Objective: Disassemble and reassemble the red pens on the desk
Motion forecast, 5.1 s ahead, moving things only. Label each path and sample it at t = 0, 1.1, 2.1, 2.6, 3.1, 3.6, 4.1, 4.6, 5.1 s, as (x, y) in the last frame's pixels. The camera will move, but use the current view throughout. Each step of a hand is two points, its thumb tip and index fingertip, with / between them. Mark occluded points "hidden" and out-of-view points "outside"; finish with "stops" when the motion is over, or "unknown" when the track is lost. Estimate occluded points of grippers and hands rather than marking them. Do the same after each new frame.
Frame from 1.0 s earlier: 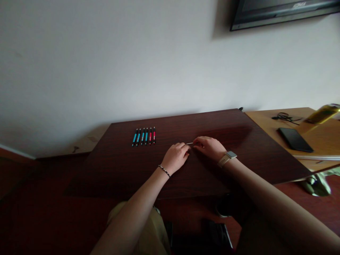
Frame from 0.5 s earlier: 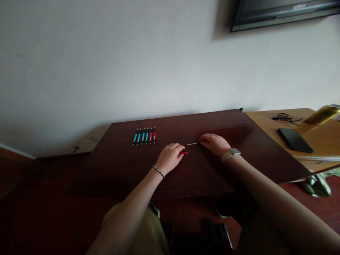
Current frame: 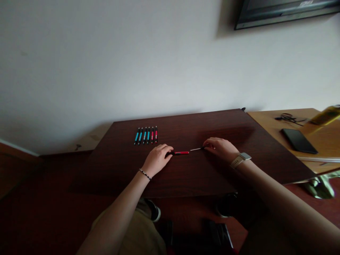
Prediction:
black pen tip section with ink refill: (201, 148) (198, 150) (195, 151) (194, 151) (194, 150) (193, 150) (192, 150) (191, 150) (193, 146)
left hand: (171, 155)/(174, 152) (171, 155)/(175, 152) (178, 154)/(179, 152) (178, 154)/(179, 153) (178, 153)/(179, 154) (177, 153)/(178, 154) (177, 153)/(178, 153) (176, 153)/(177, 153) (176, 150)/(179, 149)
right hand: (206, 148)/(204, 148) (202, 150)/(201, 150) (197, 151)/(197, 151) (197, 151)/(196, 151) (196, 151)/(195, 150) (196, 151)/(195, 150) (195, 151)/(194, 150) (194, 151)/(194, 150) (195, 147)/(193, 146)

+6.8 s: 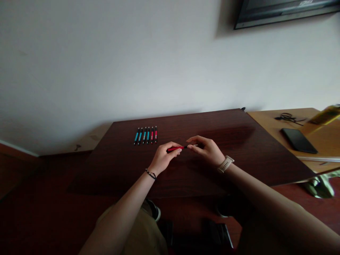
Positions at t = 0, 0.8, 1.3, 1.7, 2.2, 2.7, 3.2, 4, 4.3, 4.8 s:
red pen: (178, 148) (177, 147) (177, 147) (177, 147) (177, 147) (177, 147) (177, 147) (179, 149) (181, 148) (186, 142)
black pen tip section with ink refill: (188, 147) (187, 146) (187, 145) (186, 146) (186, 145) (186, 146) (186, 145) (188, 148) (189, 146) (186, 133)
left hand: (181, 150)/(182, 149) (180, 149)/(181, 148) (180, 149)/(181, 148) (179, 149)/(181, 147) (179, 149)/(180, 147) (179, 149)/(180, 148) (179, 149)/(180, 147) (182, 152)/(183, 150) (182, 150)/(184, 148) (188, 149)/(189, 153)
right hand: (188, 147)/(187, 143) (190, 148)/(189, 144) (189, 147)/(189, 145) (190, 146)/(190, 145) (192, 144)/(192, 136) (192, 144)/(191, 138) (190, 146)/(191, 144) (190, 144)/(195, 153) (191, 140)/(196, 151) (192, 142)/(191, 128)

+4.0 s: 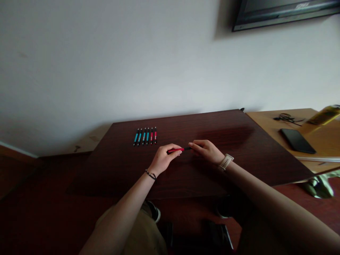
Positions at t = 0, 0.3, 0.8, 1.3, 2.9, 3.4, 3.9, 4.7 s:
red pen: (179, 149) (181, 148) (185, 143) (190, 141) hidden (237, 124) stops
black pen tip section with ink refill: (188, 148) (189, 146) (185, 134) (188, 131) hidden (232, 119) stops
left hand: (182, 152)/(182, 151) (182, 150)/(184, 149) (187, 150)/(189, 153) (194, 145)/(196, 149) (189, 148)/(192, 151) (190, 148)/(193, 151) (189, 148)/(192, 151) (191, 150)/(193, 152)
right hand: (190, 144)/(195, 153) (191, 141)/(196, 151) (192, 143)/(191, 129) (188, 157)/(184, 138) unknown

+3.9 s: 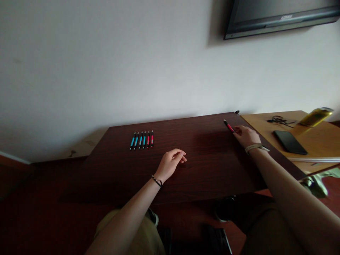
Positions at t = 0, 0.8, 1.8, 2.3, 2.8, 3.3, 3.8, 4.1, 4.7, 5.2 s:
red pen: (152, 140) (152, 140) (152, 140) (151, 139) (152, 139) (177, 143) (181, 149) (183, 147) (179, 152) (177, 149)
left hand: (184, 153)/(186, 156) (185, 154)/(188, 157) (175, 159)/(180, 158) (153, 146)/(149, 147) (152, 146)/(150, 148) (164, 151)/(163, 151) (168, 157)/(168, 157) (181, 165)/(177, 165) (167, 154)/(168, 153) (163, 151)/(164, 151)
right hand: (234, 133)/(234, 129) (190, 157)/(191, 156) (179, 169)/(180, 169) (178, 169)/(178, 170) (177, 169)/(177, 170) (183, 151)/(182, 146) (186, 147)/(184, 146) (182, 150)/(180, 156) (184, 152)/(182, 152) (189, 150)/(188, 148)

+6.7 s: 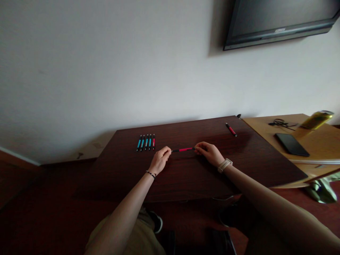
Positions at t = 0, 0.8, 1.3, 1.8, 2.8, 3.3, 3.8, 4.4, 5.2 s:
left hand: (171, 152)/(170, 156) (172, 150)/(172, 159) (172, 151)/(173, 155) (172, 150)/(174, 154) (172, 149)/(172, 159) (172, 149)/(172, 160) (175, 152)/(173, 162) stops

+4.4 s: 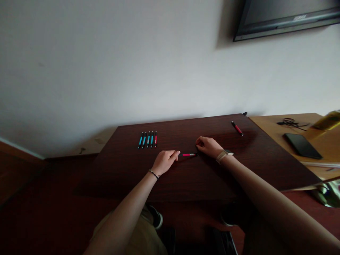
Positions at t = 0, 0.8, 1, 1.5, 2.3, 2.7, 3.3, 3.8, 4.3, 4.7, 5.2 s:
left hand: (179, 152)/(177, 162) (179, 152)/(177, 162) (179, 151)/(177, 161) (178, 149)/(179, 157) (181, 151)/(181, 151) (178, 148)/(179, 154) (178, 147)/(177, 153) (181, 150)/(180, 152) (181, 150)/(182, 151) (181, 150)/(181, 156) (180, 151)/(179, 148)
right hand: (199, 146)/(197, 145) (203, 149)/(201, 147) (205, 149)/(202, 144) (198, 149)/(196, 147) stops

